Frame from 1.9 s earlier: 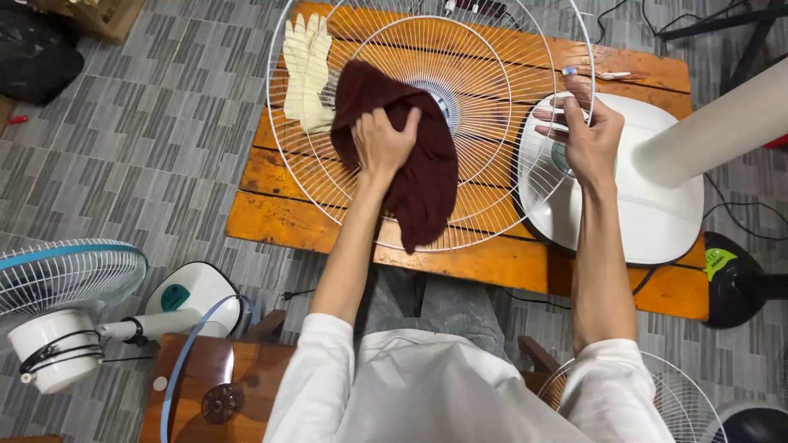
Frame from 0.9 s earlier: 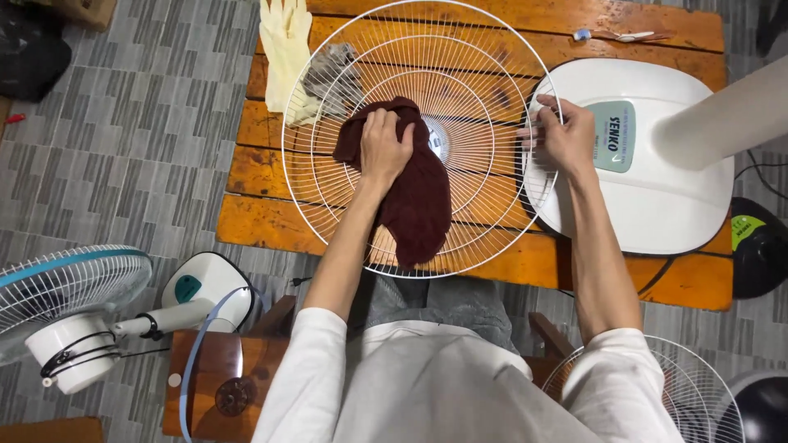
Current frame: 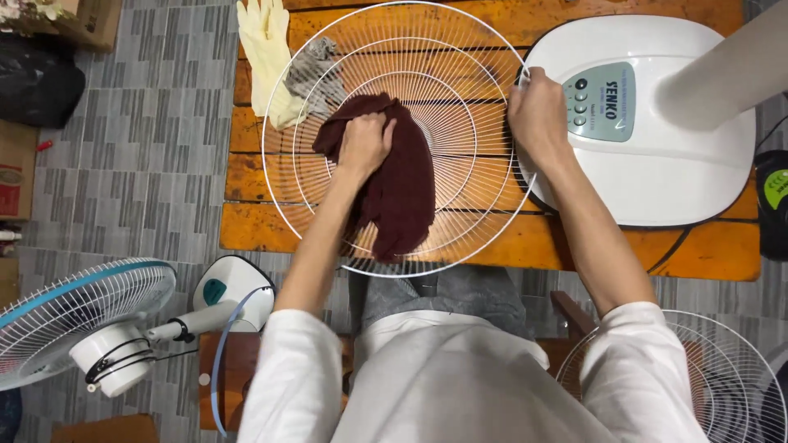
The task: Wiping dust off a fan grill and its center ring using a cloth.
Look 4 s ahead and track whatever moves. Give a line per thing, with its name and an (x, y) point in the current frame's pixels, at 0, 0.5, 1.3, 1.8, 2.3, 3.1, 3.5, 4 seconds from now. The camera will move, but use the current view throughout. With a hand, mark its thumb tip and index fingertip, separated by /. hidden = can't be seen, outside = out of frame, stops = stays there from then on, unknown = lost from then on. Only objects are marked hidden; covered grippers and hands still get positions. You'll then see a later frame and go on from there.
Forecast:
white wire fan grill: (405, 139) (408, 155) stops
maroon cloth: (389, 172) (393, 191) (394, 175) (398, 175) (398, 183) (399, 196) (348, 215) (346, 217)
left hand: (391, 123)/(381, 128) (397, 160)/(370, 138) (407, 128)/(375, 112) (405, 138)/(395, 123) (395, 153)/(393, 131) (378, 151)/(369, 156) (472, 293)/(451, 293) (321, 225)/(298, 223)
right hand: (520, 92)/(528, 78) (483, 196)/(535, 147) (432, 230)/(457, 179) (431, 230)/(459, 177) (437, 227)/(459, 173) (440, 230)/(455, 174) (482, 281)/(433, 289) (351, 189)/(351, 177)

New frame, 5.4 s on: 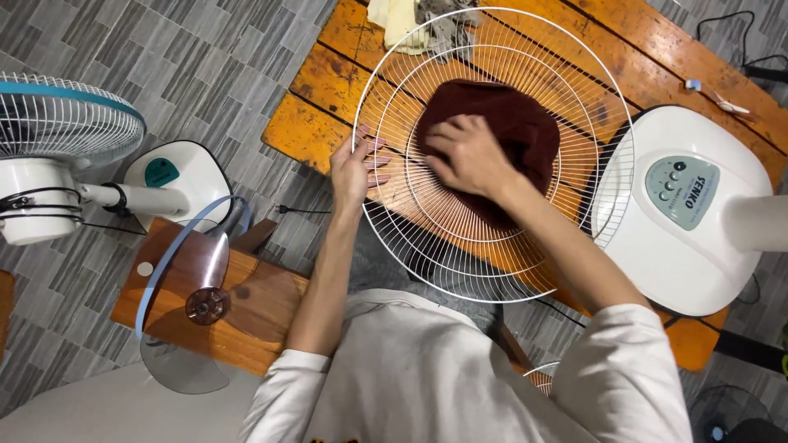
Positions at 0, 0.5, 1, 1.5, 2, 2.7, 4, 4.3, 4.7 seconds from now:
white wire fan grill: (492, 155) (488, 151) (479, 136) (476, 141) (478, 122) (479, 123) (455, 86) (471, 82) (475, 80)
maroon cloth: (495, 145) (520, 148) (538, 122) (506, 137) (504, 119) (509, 137) outside (535, 163) (514, 160)
left hand: (360, 144)/(365, 128) (364, 142)/(368, 126) (349, 133)/(353, 112) (357, 125)/(356, 100) (359, 125)/(351, 101) (353, 151)/(344, 108) (299, 107)/(280, 49) (311, 104)/(300, 38) (308, 113)/(300, 46)
right hand: (430, 157)/(429, 147) (543, 103)/(536, 95) (565, 86)/(561, 101) (438, 160)/(441, 153) (442, 148)/(444, 142) (454, 192)/(457, 185) outside (437, 144)/(455, 129) (429, 176)/(445, 172)

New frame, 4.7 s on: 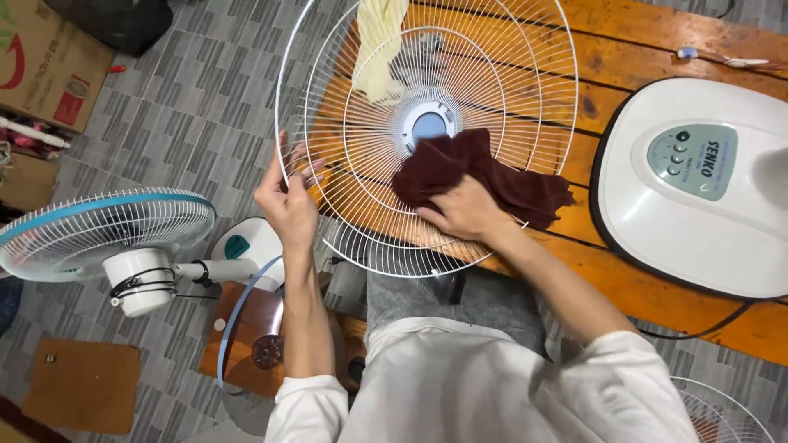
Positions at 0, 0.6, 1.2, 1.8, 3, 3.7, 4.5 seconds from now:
white wire fan grill: (427, 123) (460, 116) (473, 112) (469, 108) (455, 103) (449, 104) (457, 112)
maroon cloth: (478, 178) (482, 114) (506, 92) (502, 112) (480, 106) (463, 105) (464, 107)
left hand: (297, 177)/(280, 131) (314, 166)/(309, 121) (317, 164)/(308, 117) (314, 166)/(302, 120) (306, 171)/(293, 120) (299, 173)/(286, 124) (304, 173)/(292, 127)
right hand: (412, 209)/(429, 204) (398, 122)/(414, 120) (436, 67)/(433, 58) (443, 89)/(435, 77) (419, 79)/(415, 71) (433, 83)/(419, 73) (406, 72)/(410, 70)

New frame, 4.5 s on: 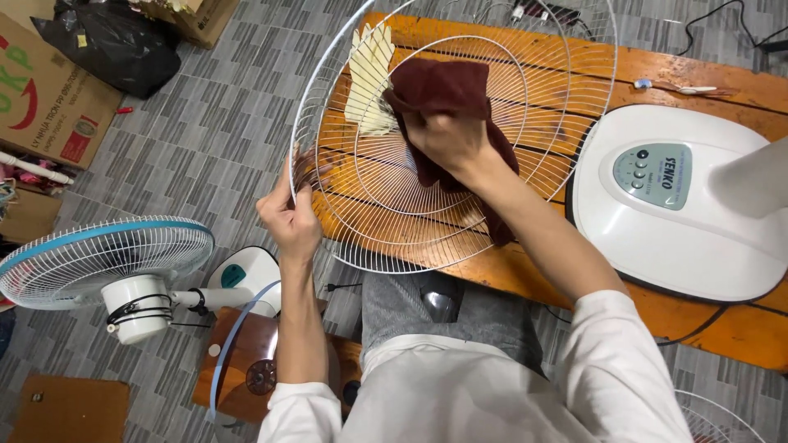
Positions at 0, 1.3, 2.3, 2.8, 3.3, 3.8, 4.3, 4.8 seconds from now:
white wire fan grill: (446, 127) (440, 125) (429, 130) (436, 121) (422, 124) (429, 115) (439, 107) (432, 107)
maroon cloth: (453, 123) (466, 124) (487, 157) (432, 178) (482, 184) (444, 161) stops
left hand: (307, 190)/(295, 147) (303, 199)/(289, 159) (304, 196)/(291, 160) (305, 188)/(292, 153) (302, 192)/(283, 159) (306, 195)/(293, 161) stops
right hand: (398, 94)/(401, 93) (421, 101)/(426, 87) (459, 162)/(474, 147) (352, 190)/(377, 206) (430, 195)/(461, 198) (392, 166)/(410, 162) (391, 127)/(394, 133) (383, 142)/(381, 135)

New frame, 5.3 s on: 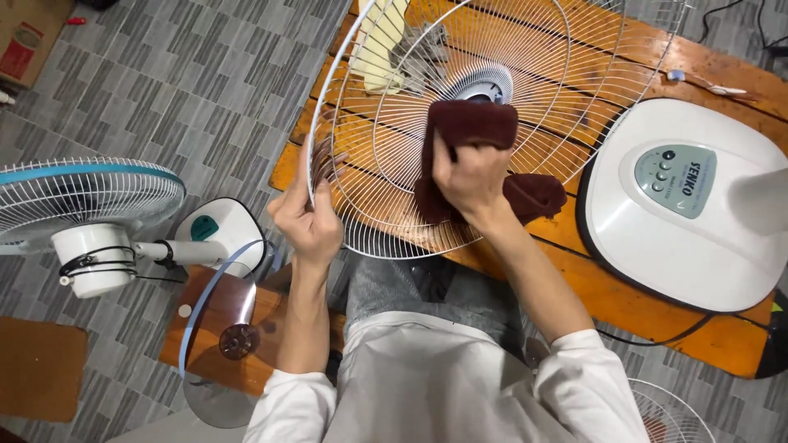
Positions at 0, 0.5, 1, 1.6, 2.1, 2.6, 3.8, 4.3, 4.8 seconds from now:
white wire fan grill: (480, 101) (482, 102) (494, 106) (495, 108) (484, 108) (485, 111) (477, 109) (481, 112) (470, 113)
maroon cloth: (478, 160) (479, 158) (477, 148) (485, 145) (484, 153) (490, 153) (481, 151) (487, 139) (487, 139)
left hand: (318, 184)/(310, 147) (321, 186)/(313, 152) (328, 186)/(322, 150) (329, 189)/(322, 153) (325, 192)/(318, 153) (322, 190)/(313, 153) stops
right hand: (433, 131)/(440, 126) (426, 115)/(447, 135) (403, 108)/(413, 111) (410, 90)/(429, 104) (434, 90)/(451, 101) (454, 91)/(473, 105) (433, 85)/(443, 92) (438, 60)/(449, 78) (450, 79)/(449, 74)

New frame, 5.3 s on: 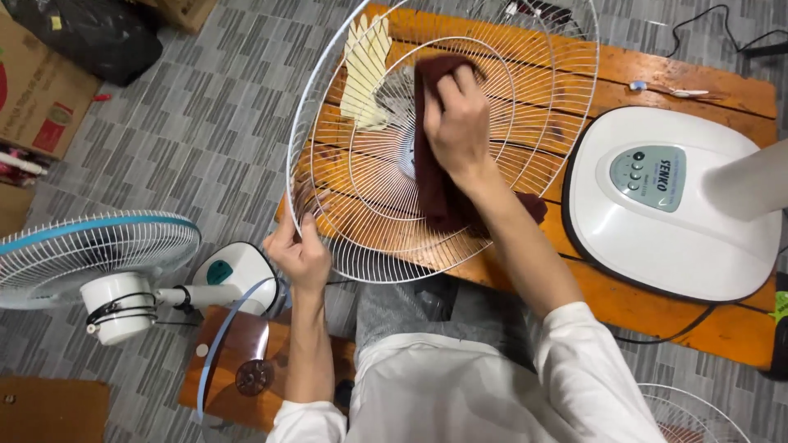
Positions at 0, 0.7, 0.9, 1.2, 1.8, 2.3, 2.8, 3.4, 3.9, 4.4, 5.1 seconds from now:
white wire fan grill: (436, 135) (428, 133) (432, 132) (434, 134) (420, 129) (424, 132) (429, 135) (426, 134) (442, 143) (447, 157) (455, 181)
maroon cloth: (456, 150) (459, 157) (461, 139) (465, 139) (463, 166) (463, 159) (464, 151) (461, 153) (466, 149) (482, 166) (484, 203)
left hand: (306, 217)/(293, 183) (302, 212)/(288, 182) (303, 214)/(290, 184) (306, 214)/(292, 187) (299, 212)/(284, 180) (301, 215)/(287, 181) (302, 220)/(286, 182) (302, 216)/(286, 181) (314, 219)/(303, 187) (325, 211)/(320, 186) (334, 222)/(327, 194)
right hand: (428, 86)/(427, 75) (431, 107)/(428, 99) (440, 93)/(438, 96) (447, 81)/(446, 86) (433, 142)/(428, 142) (439, 125)/(428, 115) (442, 106)/(436, 93) (441, 120)/(427, 112) (448, 90)/(443, 77) (472, 115)/(466, 108) (474, 166)/(470, 167)

